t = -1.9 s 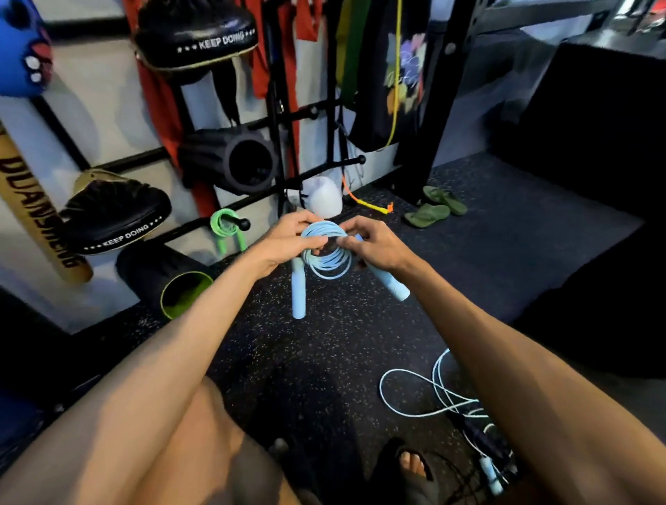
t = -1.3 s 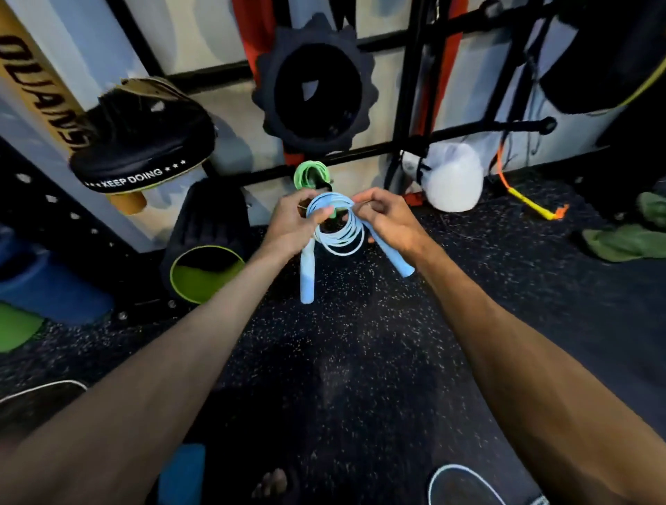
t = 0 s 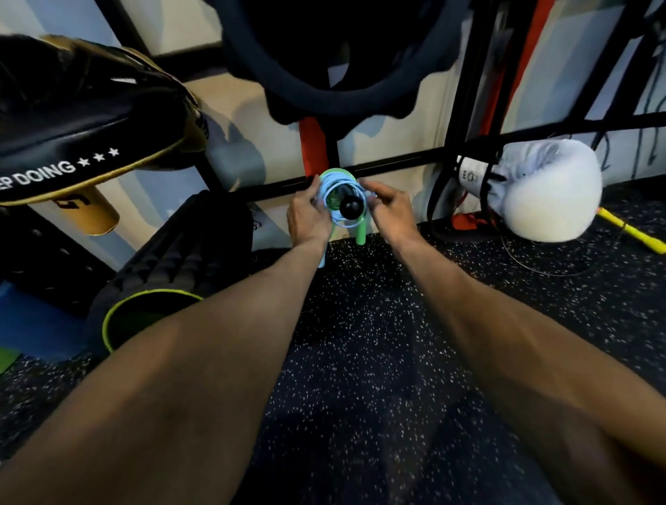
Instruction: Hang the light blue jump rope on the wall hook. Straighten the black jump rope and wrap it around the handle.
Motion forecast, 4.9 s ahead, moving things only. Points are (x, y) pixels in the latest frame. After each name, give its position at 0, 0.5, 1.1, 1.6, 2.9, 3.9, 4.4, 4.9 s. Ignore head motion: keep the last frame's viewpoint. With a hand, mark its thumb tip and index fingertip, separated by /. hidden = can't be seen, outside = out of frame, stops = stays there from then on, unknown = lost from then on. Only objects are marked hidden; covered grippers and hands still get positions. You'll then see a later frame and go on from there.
left hand: (317, 205)/(316, 185) (392, 342)/(403, 347) outside unknown
right hand: (366, 201)/(359, 185) (448, 355)/(443, 343) outside unknown

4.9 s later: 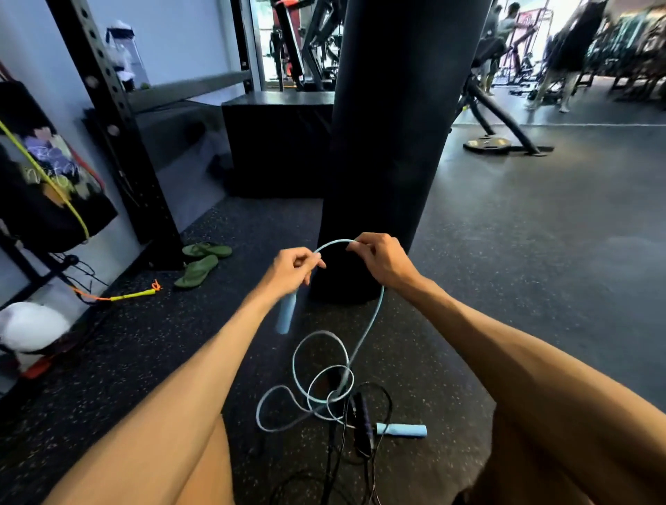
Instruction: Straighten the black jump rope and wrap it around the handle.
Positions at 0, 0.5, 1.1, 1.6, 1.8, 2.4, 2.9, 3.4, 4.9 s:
light blue jump rope: (333, 349) (348, 358) (339, 351) (334, 344) (335, 340) (342, 320) (330, 308) (322, 308) (325, 325)
left hand: (314, 256)/(321, 267) (330, 269)/(331, 284) (306, 241)/(317, 246) (277, 236)/(290, 239) (295, 242)/(304, 250) (339, 262)/(337, 282) (296, 231)/(306, 240) (310, 240)/(317, 254) (306, 268)/(293, 282)
right hand: (352, 242)/(352, 253) (357, 250)/(370, 256) (349, 301)/(354, 310) (333, 302)/(334, 304) (331, 286)/(329, 292) (348, 254)/(359, 259) (341, 298)/(348, 302) (331, 303)/(330, 307) (406, 311)/(402, 302)

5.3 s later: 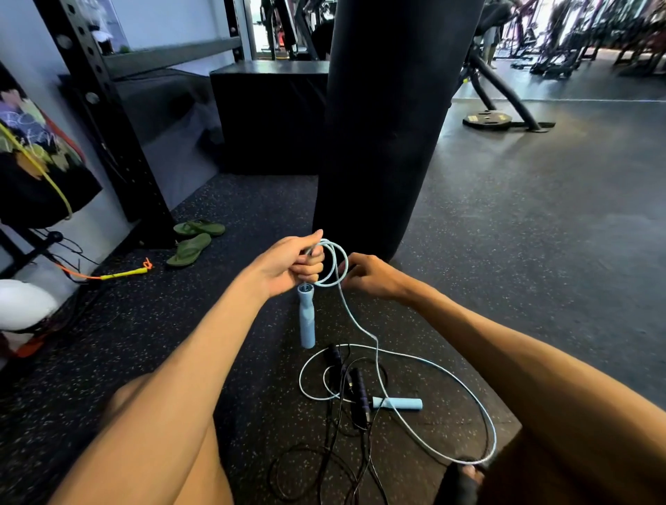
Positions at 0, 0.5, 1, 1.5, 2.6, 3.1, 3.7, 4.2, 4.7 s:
light blue jump rope: (335, 292) (315, 283) (334, 285) (326, 262) (335, 272) (304, 267) (338, 284) (320, 250) (320, 274)
left hand: (323, 233)/(314, 253) (282, 221)/(297, 231) (332, 247)/(337, 270) (293, 214)/(308, 220) (328, 227)/(327, 248) (296, 222)/(307, 233) (344, 248)/(344, 276) (294, 216)/(309, 222) (326, 238)/(332, 255)
right hand: (347, 283)/(342, 274) (337, 298)/(340, 296) (353, 238)/(358, 241) (348, 281)/(350, 285) (358, 249)/(364, 253) (342, 304)/(344, 305) (351, 244)/(357, 251) (353, 283)/(355, 286) (340, 269)/(340, 276)

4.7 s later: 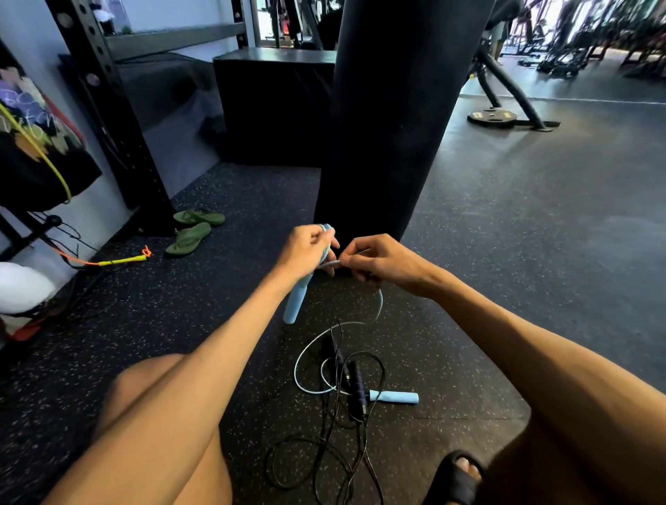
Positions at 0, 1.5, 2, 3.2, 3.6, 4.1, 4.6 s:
light blue jump rope: (323, 266) (318, 281) (349, 301) (319, 281) (326, 300) (332, 270) (294, 259)
left hand: (330, 229)/(335, 247) (328, 247)/(331, 261) (351, 268)/(351, 295) (327, 252)/(325, 265) (344, 278)/(338, 298) (318, 232)/(324, 248) (286, 228)/(300, 241)
right hand: (344, 261)/(344, 268) (327, 295)/(330, 305) (368, 246)/(371, 253) (348, 316)/(349, 320) (347, 268)/(352, 280) (363, 304)/(354, 305) (342, 310)/(340, 312)

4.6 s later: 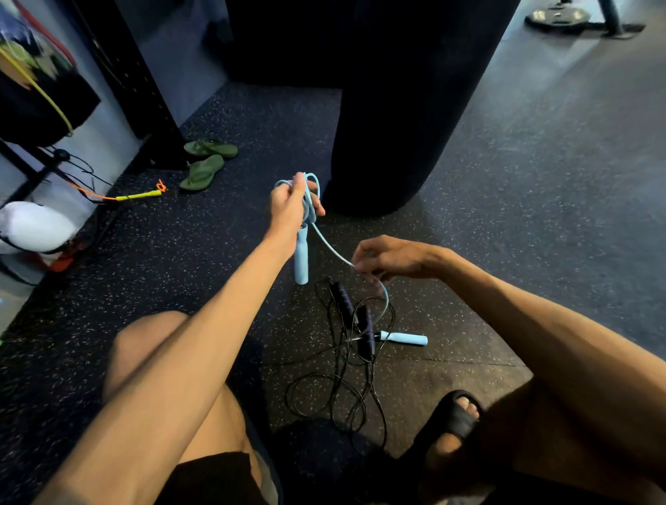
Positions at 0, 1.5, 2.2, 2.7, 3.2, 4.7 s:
light blue jump rope: (309, 213) (340, 211) (310, 197) (316, 207) (349, 242) (327, 255)
left hand: (300, 178)/(316, 193) (321, 177)/(330, 193) (281, 164)/(299, 173) (330, 190)/(332, 208) (355, 204)/(353, 238) (335, 218)/(332, 254)
right hand: (358, 269)/(356, 270) (365, 249)/(365, 254) (357, 264)/(362, 271) (346, 239)/(346, 247) (365, 204)/(371, 205) (341, 230)/(350, 229)

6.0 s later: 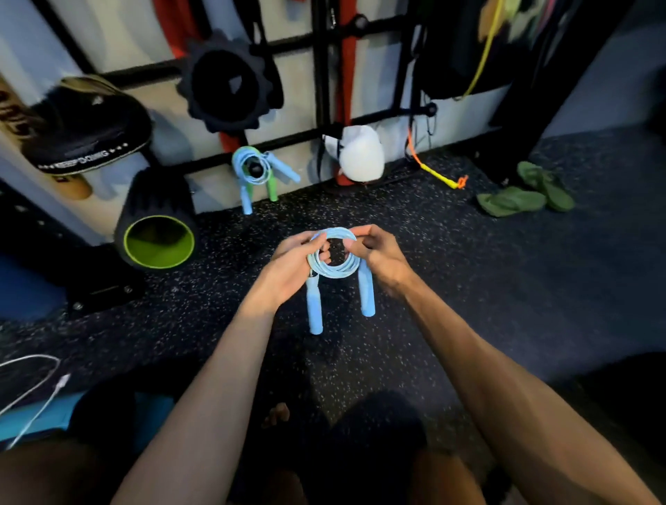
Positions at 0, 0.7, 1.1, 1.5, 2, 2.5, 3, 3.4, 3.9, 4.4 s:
light blue jump rope: (335, 255) (267, 200) (254, 174) (254, 171) (253, 171) (253, 171) hidden hidden hidden hidden
left hand: (327, 239)/(335, 240) (252, 186)/(251, 182) (241, 168)/(238, 163) (242, 169)/(239, 161) (256, 197)/(246, 191) (366, 292)/(368, 293) (483, 462)/(487, 466) outside/(488, 486) outside outside
right hand: (346, 244)/(348, 239) (278, 186)/(276, 181) (268, 164)/(268, 164) (268, 164)/(265, 166) (287, 202)/(283, 194) (390, 306)/(387, 312) outside outside outside outside

